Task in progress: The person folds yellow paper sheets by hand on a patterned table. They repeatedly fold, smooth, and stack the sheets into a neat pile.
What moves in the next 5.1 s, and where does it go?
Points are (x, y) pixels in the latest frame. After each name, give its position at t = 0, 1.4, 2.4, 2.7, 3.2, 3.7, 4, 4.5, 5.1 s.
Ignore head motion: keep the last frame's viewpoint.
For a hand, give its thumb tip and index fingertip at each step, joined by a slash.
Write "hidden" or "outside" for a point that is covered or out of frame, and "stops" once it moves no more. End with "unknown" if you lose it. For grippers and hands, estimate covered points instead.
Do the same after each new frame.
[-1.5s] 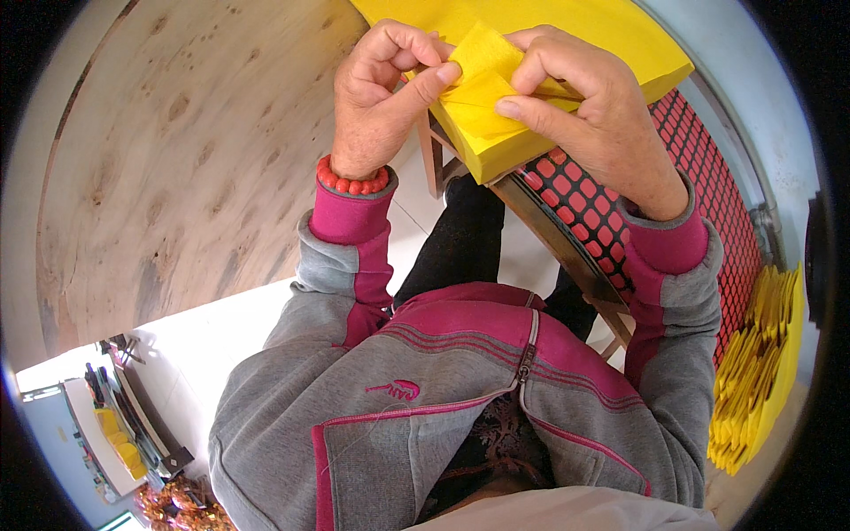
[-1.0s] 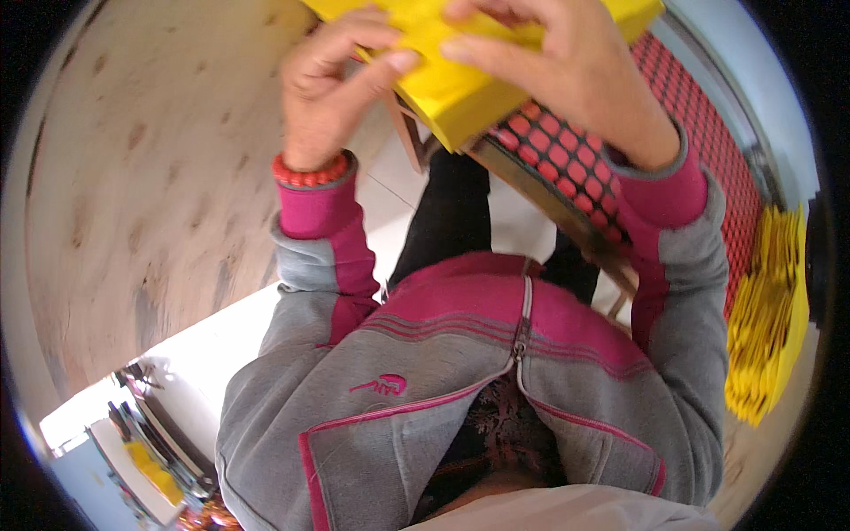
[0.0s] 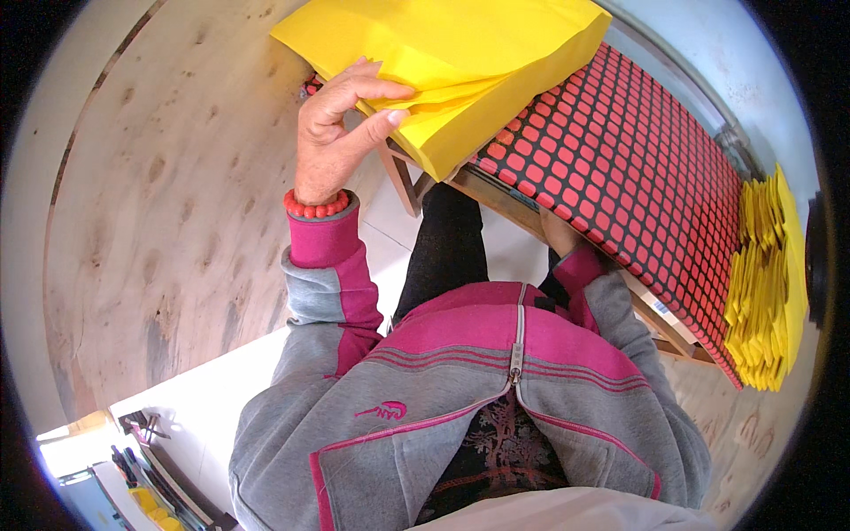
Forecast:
yellow paper sheets: (432, 46) (412, 42) (411, 48) (406, 53) (409, 45) (411, 50) (384, 105) (422, 84) (435, 45)
left hand: (403, 115)/(403, 93) (365, 91)/(392, 91) (381, 81)/(374, 71) (380, 83)/(371, 71) (366, 92)/(377, 82) (387, 96)/(382, 81) (343, 70)/(332, 64) (354, 80)/(366, 73) (380, 89)/(408, 81)
right hand: (550, 196)/(557, 187) (435, 93)/(450, 83) (438, 106)/(457, 74) (433, 97)/(445, 82) (428, 96)/(444, 81) (442, 81)/(456, 52) (467, 299)/(471, 284) (542, 192)/(549, 180) (505, 280)/(503, 264)

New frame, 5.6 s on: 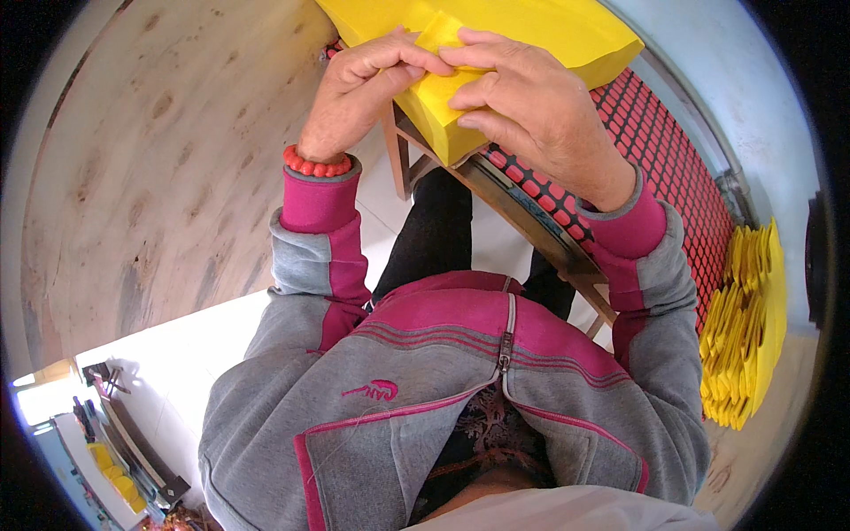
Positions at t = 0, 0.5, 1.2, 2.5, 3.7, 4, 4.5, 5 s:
yellow paper sheets: (452, 20) (450, 25) (453, 23) (444, 21) (444, 26) (442, 27) (411, 80) (427, 68)
left hand: (410, 71)/(442, 72) (404, 84)/(430, 78) (423, 96)/(433, 69) (405, 73)/(434, 67) (417, 78)/(431, 63) (422, 81)/(427, 68) (387, 34)/(384, 30) (378, 34)/(381, 31)
right hand: (474, 115)/(466, 95) (471, 90)/(472, 81) (466, 83)/(467, 70) (460, 89)/(476, 77) (462, 88)/(477, 70) (462, 81)/(478, 71) (494, 240)/(506, 218) (543, 209)/(551, 199)

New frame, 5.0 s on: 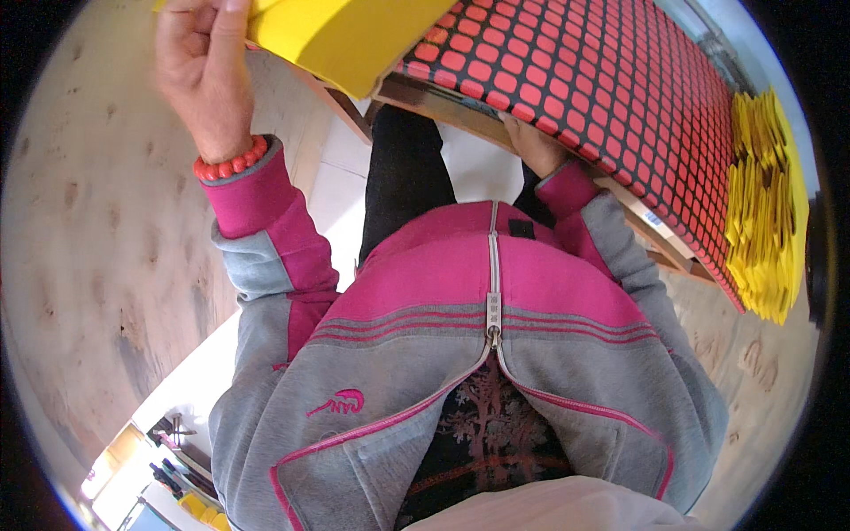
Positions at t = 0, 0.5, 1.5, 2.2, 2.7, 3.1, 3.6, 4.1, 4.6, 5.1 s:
yellow paper sheets: (292, 13) outside outside outside outside outside outside outside outside outside
left hand: (222, 11)/(223, 6) (258, 31)/(284, 13) (245, 37)/(285, 11) (247, 41)/(283, 14) (243, 41)/(280, 10) (252, 52)/(278, 15) (269, 54)/(273, 26) (284, 50)/(284, 18) (286, 47)/(281, 19) (277, 27)/(276, 20)
right hand: (510, 111)/(516, 97) (503, 146)/(509, 132) (340, 31)/(319, 20) (328, 49)/(302, 38) (313, 39)/(309, 18) (314, 31)/(318, 13) (310, 26)/(319, 4) (304, 25)/(311, 3) (311, 24)/(311, 6) (324, 33)/outside

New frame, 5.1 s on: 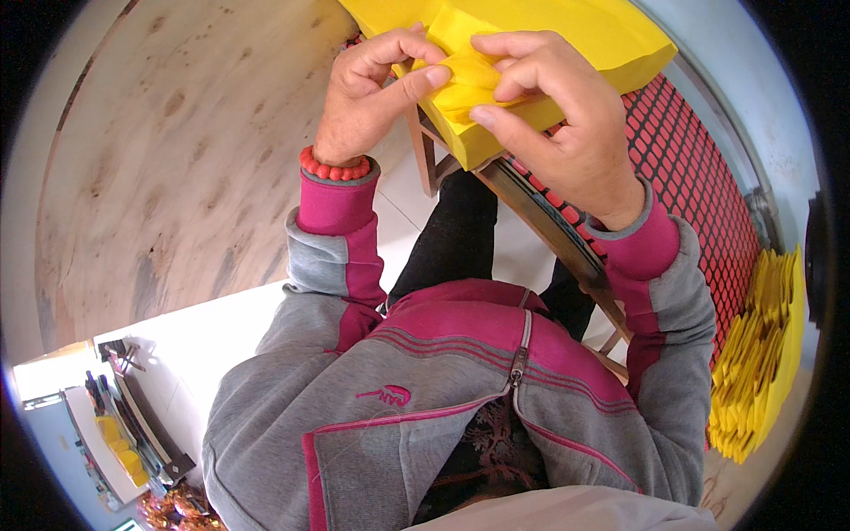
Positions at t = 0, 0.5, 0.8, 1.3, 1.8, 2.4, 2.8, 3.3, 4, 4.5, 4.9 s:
yellow paper sheets: (475, 24) (474, 29) (472, 29) (454, 35) (464, 37) (483, 59) (490, 55) (444, 59) (521, 5) outside (498, 54)
left hand: (440, 78)/(441, 70) (441, 72)/(442, 65) (432, 88)/(436, 69) (438, 76)/(440, 60) (411, 73)/(412, 65) (418, 68)/(420, 57) (411, 54)/(411, 45) (397, 40)/(392, 34) (367, 52)/(387, 44) (387, 64)/(410, 54) (440, 71)/(473, 75)
right hand: (485, 113)/(502, 86) (491, 105)/(501, 92) (488, 103)/(503, 92) (486, 107)/(492, 91) (487, 108)/(499, 92) (543, 126)/(549, 101) (522, 263)/(524, 252) (554, 215)/(563, 205) (493, 283)/(500, 268) (523, 105)/(516, 80) (509, 129)/(510, 102)

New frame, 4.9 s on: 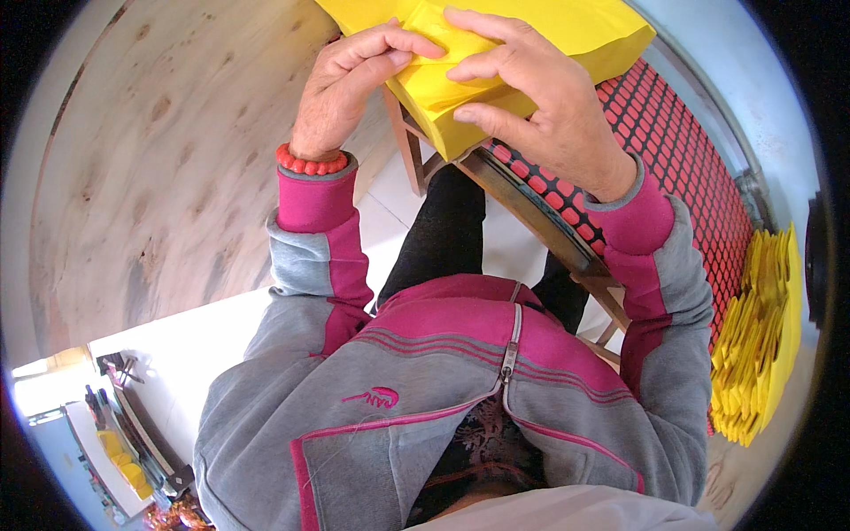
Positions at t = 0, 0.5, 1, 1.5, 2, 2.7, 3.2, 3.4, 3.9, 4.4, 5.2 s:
yellow paper sheets: (454, 32) (446, 29) (446, 27) (439, 30) (444, 27) (437, 32) (437, 32) (438, 31) (440, 31) (442, 34) (410, 18)
left hand: (398, 55)/(433, 57) (394, 67)/(427, 65) (411, 66)/(413, 57) (379, 58)/(377, 49) (394, 55)/(391, 45) (371, 87)/(399, 65) (371, 86)/(397, 61) (378, 78)/(393, 59) (379, 52)/(382, 40) (383, 52)/(383, 38) (353, 32)/(349, 28)
right hand: (468, 105)/(468, 77) (468, 86)/(472, 72) (466, 86)/(478, 60) (461, 82)/(472, 68) (460, 80)/(479, 58) (460, 82)/(472, 64) (454, 83)/(464, 68) (455, 81)/(466, 66) (456, 84)/(465, 66) (457, 77)/(469, 65) (516, 198)/(518, 195)

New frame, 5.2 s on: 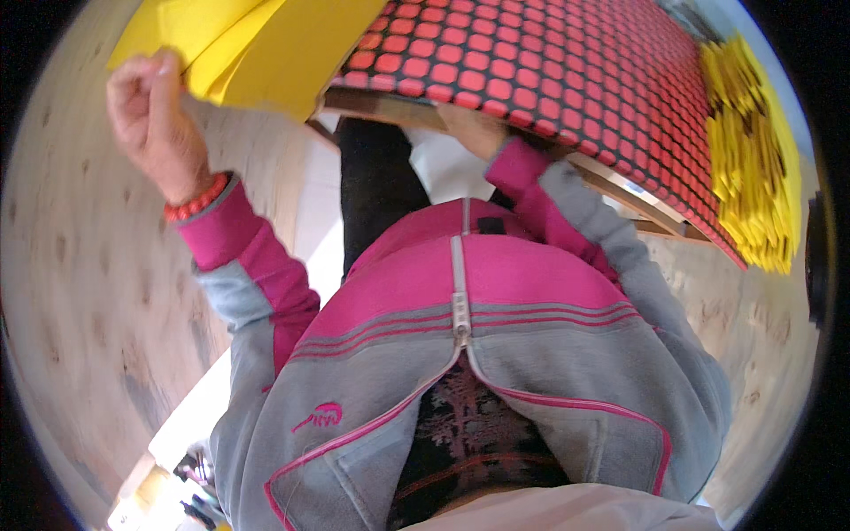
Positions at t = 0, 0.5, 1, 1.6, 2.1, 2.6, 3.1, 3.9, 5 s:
yellow paper sheets: (206, 24) outside outside (217, 16) (206, 23) (201, 32) (207, 21) (208, 25) (214, 26)
left hand: (164, 74)/(159, 74) (169, 103)/(177, 89) (170, 95)/(182, 77) (193, 71)/(219, 50) (192, 91)/(216, 59) (194, 90)/(215, 60) (207, 68)/(208, 63) (213, 82)/(211, 73) (203, 105)/(209, 76)
right hand: (430, 115)/(433, 111) (425, 124)/(429, 121) (413, 265)/(417, 248) (277, 55)/(259, 29) (263, 53)/(258, 31) (252, 58)/(245, 39) (253, 50)/(245, 27) (249, 53)/(248, 31) (251, 54)/(253, 35)

